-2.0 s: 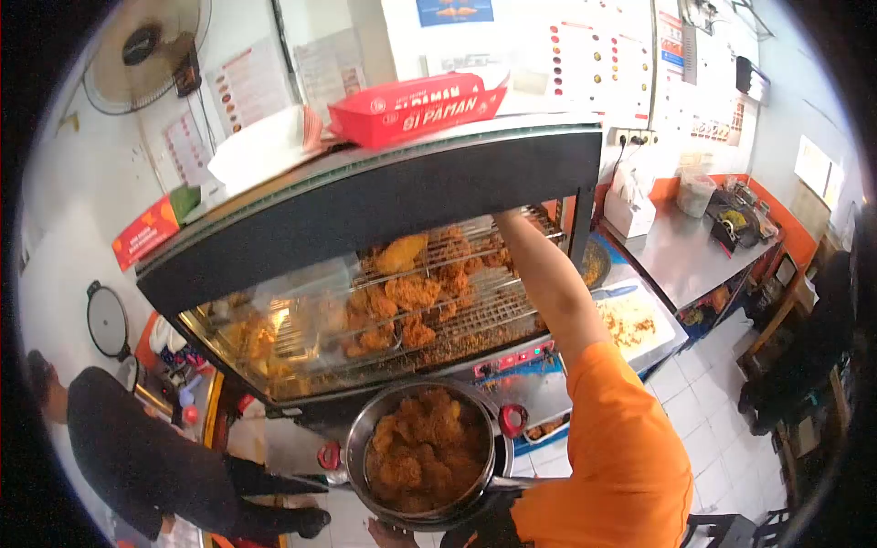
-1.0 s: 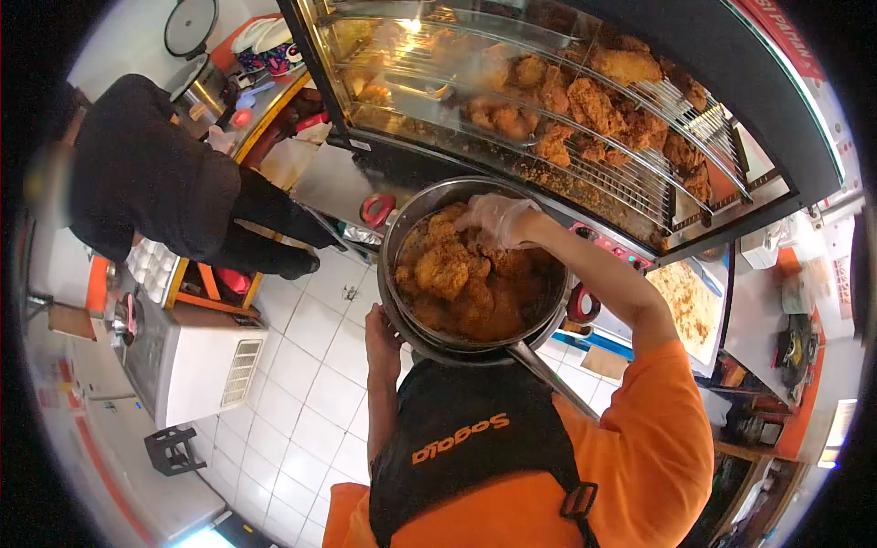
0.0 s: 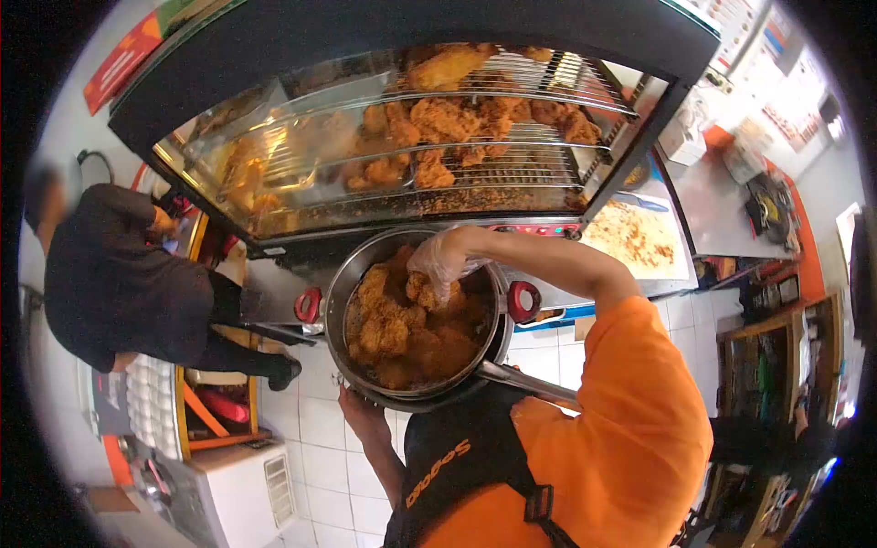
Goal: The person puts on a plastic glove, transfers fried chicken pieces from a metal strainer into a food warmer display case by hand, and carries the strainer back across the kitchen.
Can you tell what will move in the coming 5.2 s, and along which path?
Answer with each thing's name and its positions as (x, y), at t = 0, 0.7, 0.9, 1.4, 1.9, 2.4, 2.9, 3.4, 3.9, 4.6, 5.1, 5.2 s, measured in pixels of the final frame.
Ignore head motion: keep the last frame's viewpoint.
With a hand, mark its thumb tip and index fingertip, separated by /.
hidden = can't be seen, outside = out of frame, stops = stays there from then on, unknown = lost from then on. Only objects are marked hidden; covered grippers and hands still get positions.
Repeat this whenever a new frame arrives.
fried chicken piece: (430, 289) (534, 77) (589, 71) hidden hidden hidden hidden hidden hidden hidden hidden hidden
fried chicken piece: hidden hidden hidden (437, 279) (437, 279) (440, 286) (533, 99) hidden hidden hidden hidden hidden
fried chicken piece: (384, 334) (384, 334) (384, 334) (384, 334) (384, 334) (384, 334) (384, 334) (384, 334) (378, 340) (471, 146) hidden hidden
right hand: (445, 302)/(431, 274) (563, 79)/(551, 80) (588, 70)/(601, 51) (580, 58)/(591, 51) (437, 261)/(435, 245) (449, 283)/(444, 270) (557, 72)/(562, 77) (547, 67)/(559, 47) (377, 342)/(408, 323) (482, 145)/(481, 143) (532, 35)/(548, 28) (512, 56)/(534, 47)

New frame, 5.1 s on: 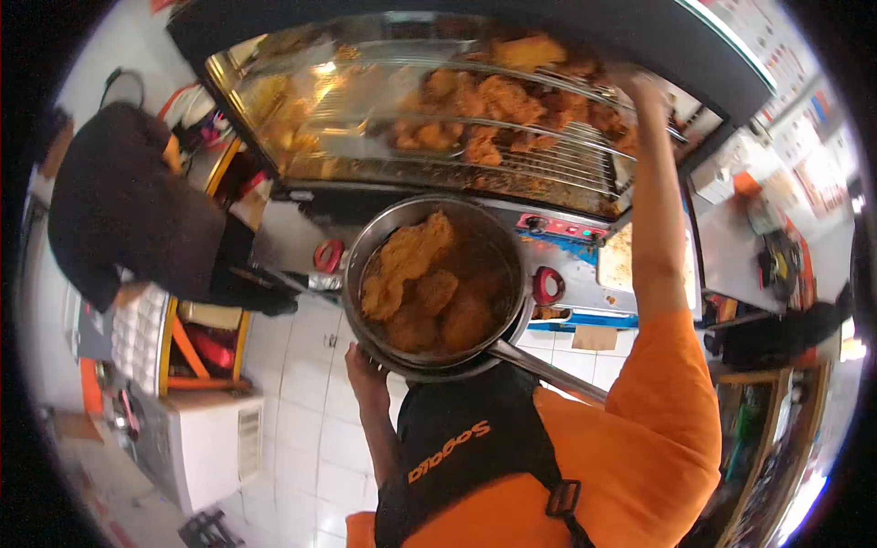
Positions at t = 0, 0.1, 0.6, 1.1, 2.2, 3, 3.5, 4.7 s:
fried chicken piece: (397, 264) (397, 264) (397, 264) (381, 287) (403, 255) (582, 63) hidden hidden
fried chicken piece: (467, 319) (467, 319) (467, 319) (467, 319) (467, 319) (467, 319) (467, 319) (498, 211)
right hand: (610, 45)/(624, 42) (594, 58)/(612, 55) (425, 287)/(449, 275) (376, 295)/(384, 271) (418, 257)/(411, 228) (593, 32)/(610, 24) (515, 139)/(515, 130) (512, 216)/(511, 176)

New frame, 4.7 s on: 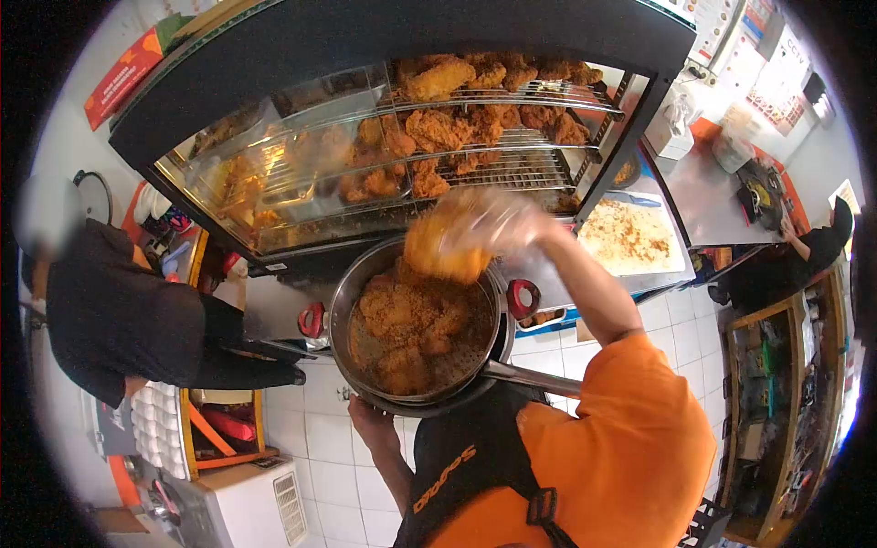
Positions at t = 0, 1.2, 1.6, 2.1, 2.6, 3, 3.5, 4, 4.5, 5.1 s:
fried chicken pieces: (404, 369) (404, 369) (404, 369) (400, 366) (403, 363) (413, 369) (432, 366) (464, 184) (576, 86) (579, 86)
right hand: (456, 249)/(451, 206) (451, 286)/(438, 275) (460, 322)/(444, 315) (423, 341)/(410, 332) (404, 355)/(387, 344) (397, 373)/(414, 342) (403, 385)/(408, 361) (491, 140)/(470, 153) (609, 72)/(611, 79) (599, 89)/(618, 90)

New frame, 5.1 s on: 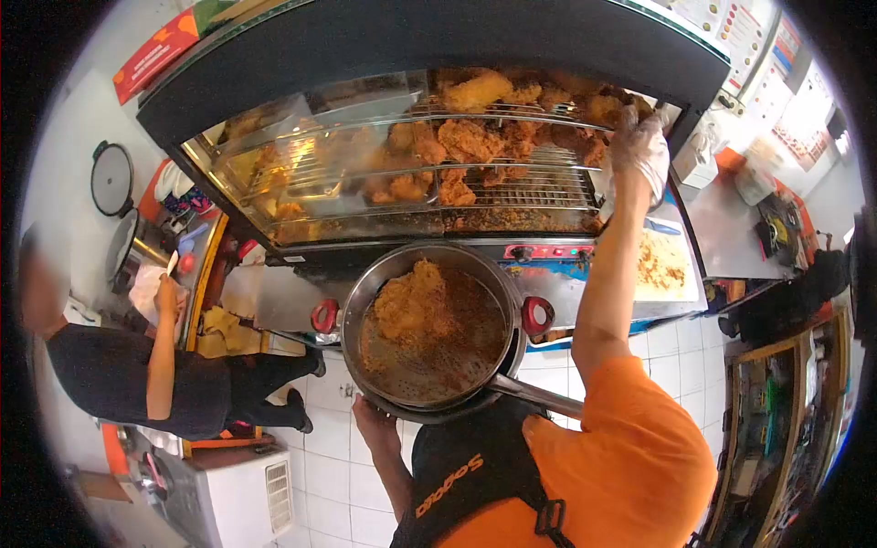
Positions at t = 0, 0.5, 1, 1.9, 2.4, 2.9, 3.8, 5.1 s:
fried chicken piece: (400, 307) (400, 307) (400, 307) (396, 322) (401, 316) (401, 324) (583, 89) (560, 92)

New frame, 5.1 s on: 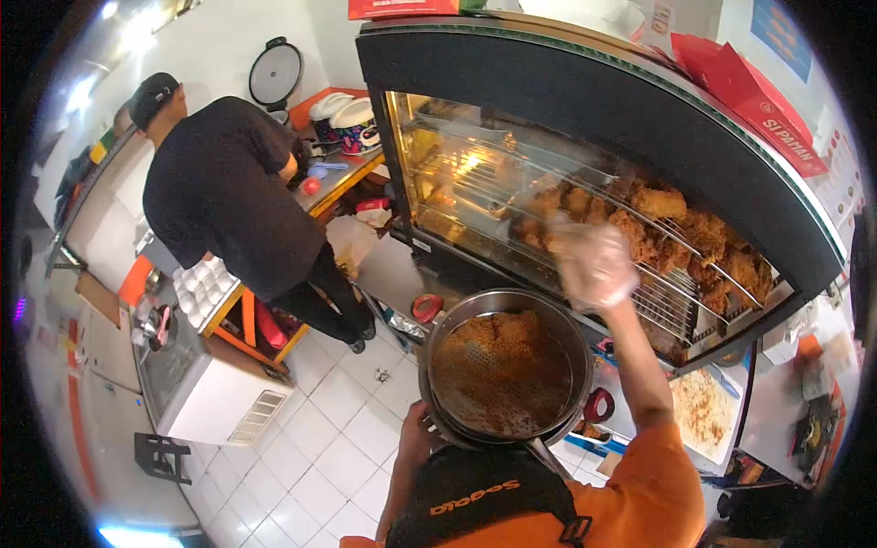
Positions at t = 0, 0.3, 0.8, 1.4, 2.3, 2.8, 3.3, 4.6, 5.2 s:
metal strainer with red handles nested in a bowl: (506, 366) (506, 366) (507, 368) (509, 369) (479, 407) (396, 456) (499, 410) (518, 385) (518, 384)
sliding glass warmer door: (504, 192) (504, 192) (508, 190) (643, 263) (628, 254) (628, 254) (628, 254) (664, 262) (554, 195)
left hand: (423, 403)/(433, 401) (429, 413)/(436, 408) (434, 420)/(438, 411) (443, 415)/(441, 407) (424, 465)/(429, 458) (348, 520)/(352, 511) (427, 458)/(431, 444) (455, 434)/(454, 425) (457, 437)/(457, 428)
right hand: (565, 253)/(562, 240) (440, 203)/(435, 193) (442, 193)/(442, 182) (561, 253)/(562, 232) (554, 352)/(548, 349) (469, 393)/(476, 377) (579, 361)/(575, 370) (719, 310)/(722, 307) (552, 347)/(559, 340)

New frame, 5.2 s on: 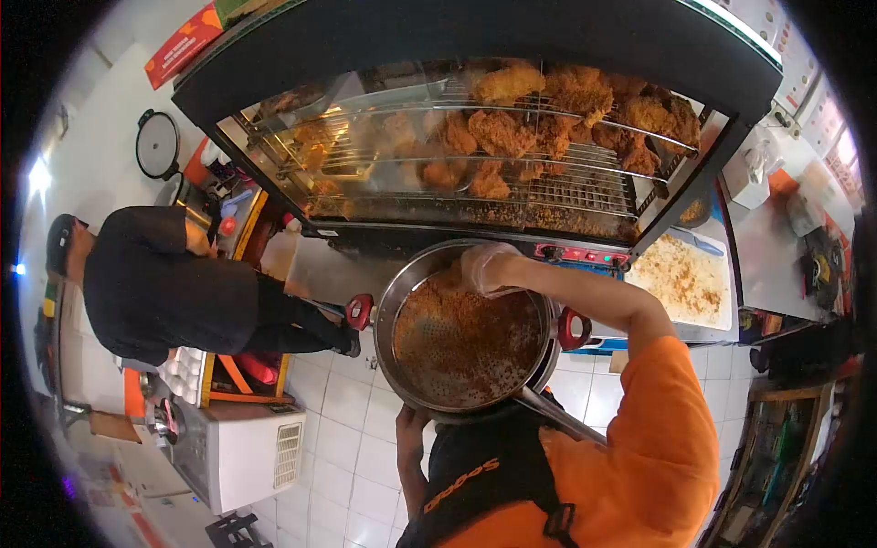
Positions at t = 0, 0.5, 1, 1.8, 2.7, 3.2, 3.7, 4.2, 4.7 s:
metal strainer with red handles nested in a bowl: (463, 329) (466, 328) (464, 329) (465, 328) (459, 328) (461, 327) (461, 331) (458, 354) (378, 466)
sliding glass warmer door: (370, 148) (370, 148) (370, 148) (370, 148) (370, 148) (443, 151) (557, 148) stops
fried chicken piece: (456, 281) (456, 288) (467, 271) (638, 99) hidden hidden hidden hidden hidden
left hand: (424, 403)/(424, 393) (427, 404)/(426, 390) (421, 402)/(421, 393) (422, 400)/(424, 389) (423, 404)/(421, 398) (436, 406)/(433, 398) (411, 406)/(413, 394) (406, 414)/(407, 406) (345, 533)/(354, 517)
right hand: (476, 281)/(483, 270) (458, 285)/(466, 284) (459, 270)/(473, 254) (644, 80)/(654, 79) (332, 201)/(326, 196) (341, 201)/(331, 186) (532, 252)/(519, 235) (507, 280)/(500, 269) (444, 406)/(439, 396)

